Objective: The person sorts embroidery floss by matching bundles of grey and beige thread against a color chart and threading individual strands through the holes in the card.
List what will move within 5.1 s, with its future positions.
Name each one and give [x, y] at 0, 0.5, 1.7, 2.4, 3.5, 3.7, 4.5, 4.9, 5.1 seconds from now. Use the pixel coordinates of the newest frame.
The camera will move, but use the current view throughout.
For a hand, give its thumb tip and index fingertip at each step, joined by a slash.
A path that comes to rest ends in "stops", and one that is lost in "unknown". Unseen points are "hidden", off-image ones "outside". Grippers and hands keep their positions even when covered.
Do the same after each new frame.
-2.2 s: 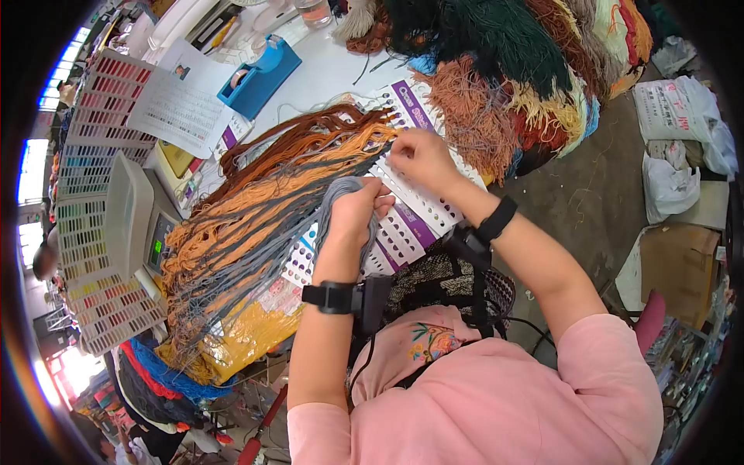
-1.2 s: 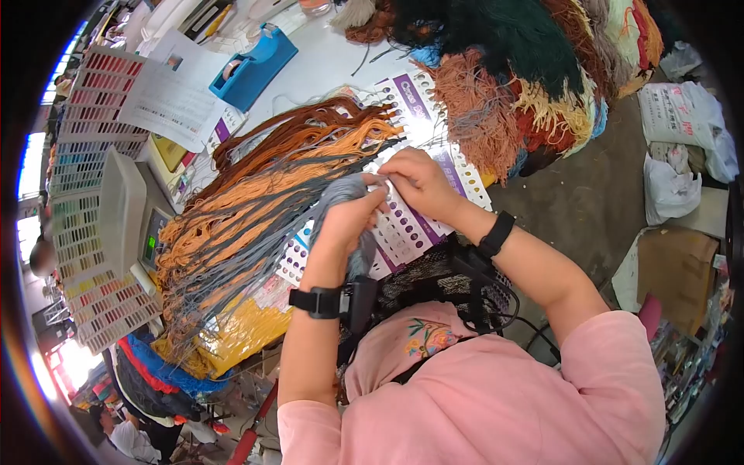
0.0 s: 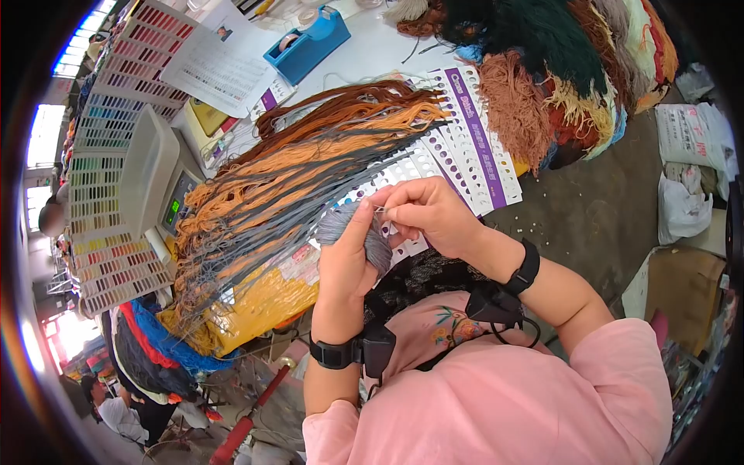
grey floss bundle: [352, 232] [269, 281] [383, 155] [404, 157] [363, 236] [360, 231] [377, 160] [409, 141] [407, 139]
left hand: [361, 201]/[383, 195] [231, 242]/[236, 231] [399, 140]/[402, 136] [440, 159]/[440, 159] [354, 201]/[393, 191] [372, 202]/[390, 193] [400, 152]/[407, 144] [442, 143]/[445, 149] [444, 137]/[445, 142]
right hand: [391, 211]/[386, 219] [651, 72]/[647, 70] [450, 153]/[443, 148] [453, 149]/[449, 141] [396, 215]/[390, 222] [399, 217]/[396, 223] [498, 89]/[497, 88] [458, 148]/[456, 129] [456, 156]/[455, 134]

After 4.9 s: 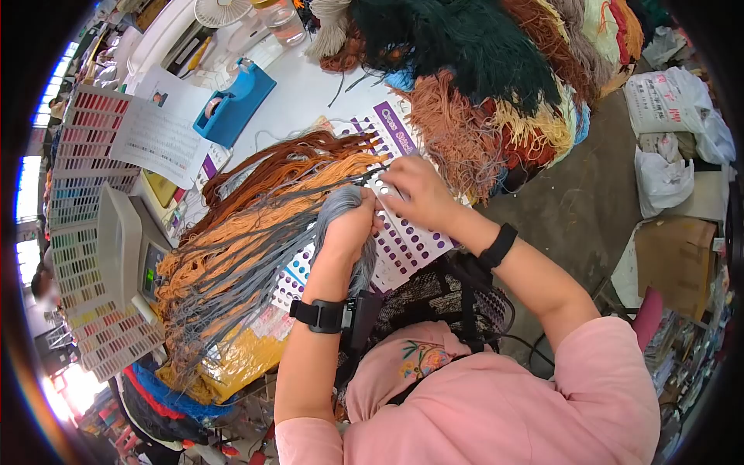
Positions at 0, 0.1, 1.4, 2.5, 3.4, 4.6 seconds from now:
grey floss bundle: [339, 201] [339, 197] [293, 299] [301, 300] [252, 338] [338, 196]
punched thread card with purple title stripe: [395, 137] [395, 137] [395, 137] [395, 137] [395, 137] [416, 173]
left hand: [375, 196]/[379, 202] [377, 188]/[379, 192] [251, 272]/[303, 250] [322, 278]/[326, 263] [204, 321]/[203, 325] [368, 172]/[371, 172]
right hand: [392, 198]/[387, 178] [390, 209]/[386, 186] [358, 251]/[356, 246] [337, 282]/[332, 284] [591, 113]/[588, 105] [415, 189]/[410, 174]

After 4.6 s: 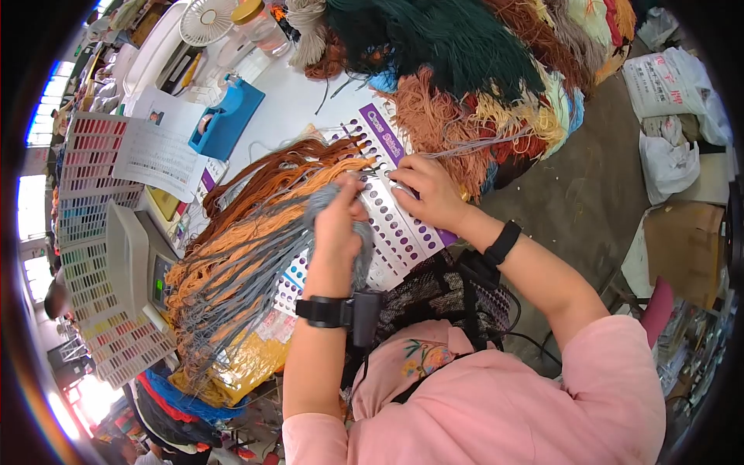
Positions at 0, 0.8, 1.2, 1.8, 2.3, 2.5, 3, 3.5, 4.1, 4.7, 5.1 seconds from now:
grey floss bundle: [325, 202] [283, 280] [242, 410] [330, 211] [283, 212] [266, 266] [224, 310] outside [293, 460] [296, 453] outside
left hand: [353, 177]/[356, 177] [244, 245]/[251, 242] [193, 384]/[194, 371] [372, 209]/[366, 201] [299, 195]/[300, 196] [230, 215]/[237, 214] [173, 280]/[178, 278] outside outside [297, 456]/[293, 440] outside
right hand: [401, 190]/[395, 176] [395, 206]/[389, 169] [395, 209]/[379, 176] [397, 164]/[385, 140] [390, 198]/[376, 159] [388, 196]/[375, 158] [385, 197]/[374, 166] [277, 432]/[219, 423] [295, 456]/[290, 451] [336, 452]/[324, 450] [374, 443]/[330, 438]

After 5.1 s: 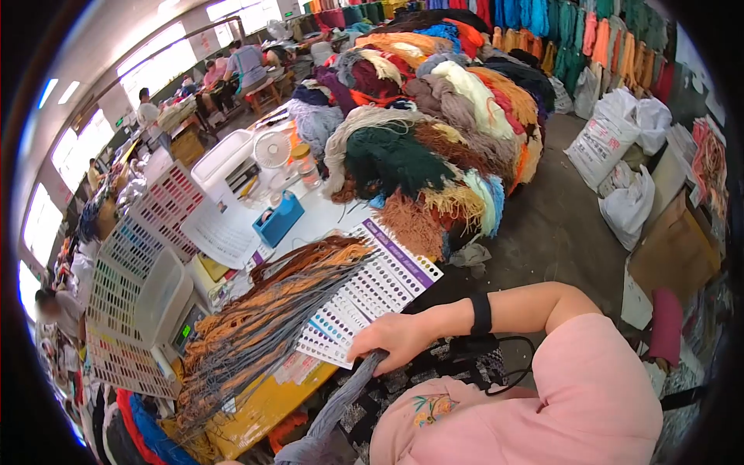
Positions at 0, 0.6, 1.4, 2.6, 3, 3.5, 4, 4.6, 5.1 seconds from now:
grey floss bundle: [337, 405] [548, 152] hidden hidden hidden hidden hidden hidden hidden
beige floss bundle: [358, 121] [358, 121] [341, 131] [115, 326] [251, 418] [248, 448] [240, 460] [243, 424] [158, 439]
left hand: outside/[251, 461] [348, 363]/[355, 356] [313, 390]/[316, 387] [213, 462]/[202, 452] [257, 435]/[233, 420] [242, 448]/[241, 440] outside [270, 449]/[266, 433] unknown
right hand: [375, 378]/[338, 361] [561, 151]/[548, 136] [329, 160]/[324, 160] [113, 326]/[113, 339] [269, 438]/[261, 432] [288, 459]/[284, 456] [300, 441]/[275, 432] [240, 439]/[244, 437] [229, 435]/[227, 435]

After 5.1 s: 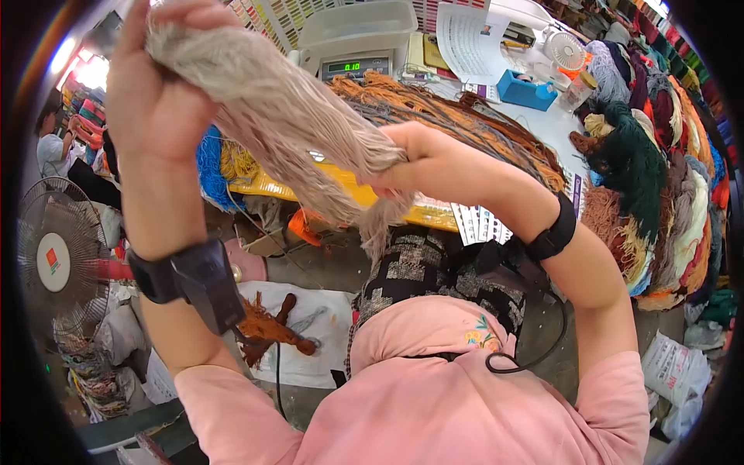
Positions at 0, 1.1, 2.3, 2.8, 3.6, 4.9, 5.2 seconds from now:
beige floss bundle: [262, 93] [433, 196] [317, 199] [424, 175] [414, 161] [434, 183] [412, 190]
white punched thread card: hidden [466, 193] [466, 193] [467, 199] [460, 182] [472, 178] [472, 178]
left hand: [154, 5]/outside [413, 164]/[445, 171] [287, 164]/[301, 158] [453, 182]/[450, 186] [437, 164]/[439, 165] [439, 160]/[461, 170] [408, 162]/[418, 169]
right hand: [372, 183]/[363, 180] [457, 234]/[450, 214] [667, 159]/[663, 161] [462, 185]/[467, 178] [454, 180]/[456, 166] [457, 180]/[452, 185] [516, 161]/[511, 162]

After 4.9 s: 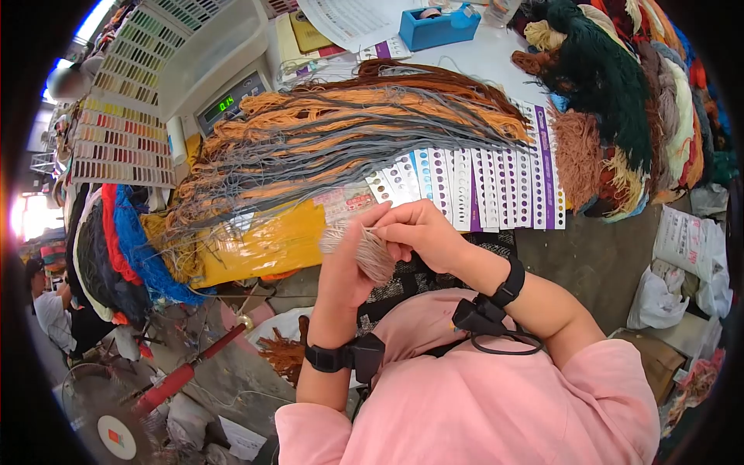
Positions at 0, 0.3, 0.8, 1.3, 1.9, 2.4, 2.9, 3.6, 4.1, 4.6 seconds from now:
beige floss bundle: [358, 248] [340, 257] [341, 247] [314, 241] [353, 183] [367, 183] [274, 254] [358, 234] [359, 235] [327, 232]
left hand: [350, 218]/[385, 207] [320, 225]/[335, 229] [332, 215]/[354, 212] [304, 210]/[314, 201] [385, 178]/[387, 182] [396, 182]/[397, 176] [252, 225]/[269, 219] [364, 202]/[388, 194] [363, 206]/[387, 199] [321, 197]/[330, 186]
right hand: [384, 230]/[380, 239] [451, 180]/[444, 187] [383, 219]/[379, 224] [549, 73]/[543, 70] [399, 198]/[397, 173] [406, 183]/[401, 170] [397, 199]/[393, 173] [393, 215]/[389, 221] [410, 208]/[400, 210] [539, 92]/[535, 93]

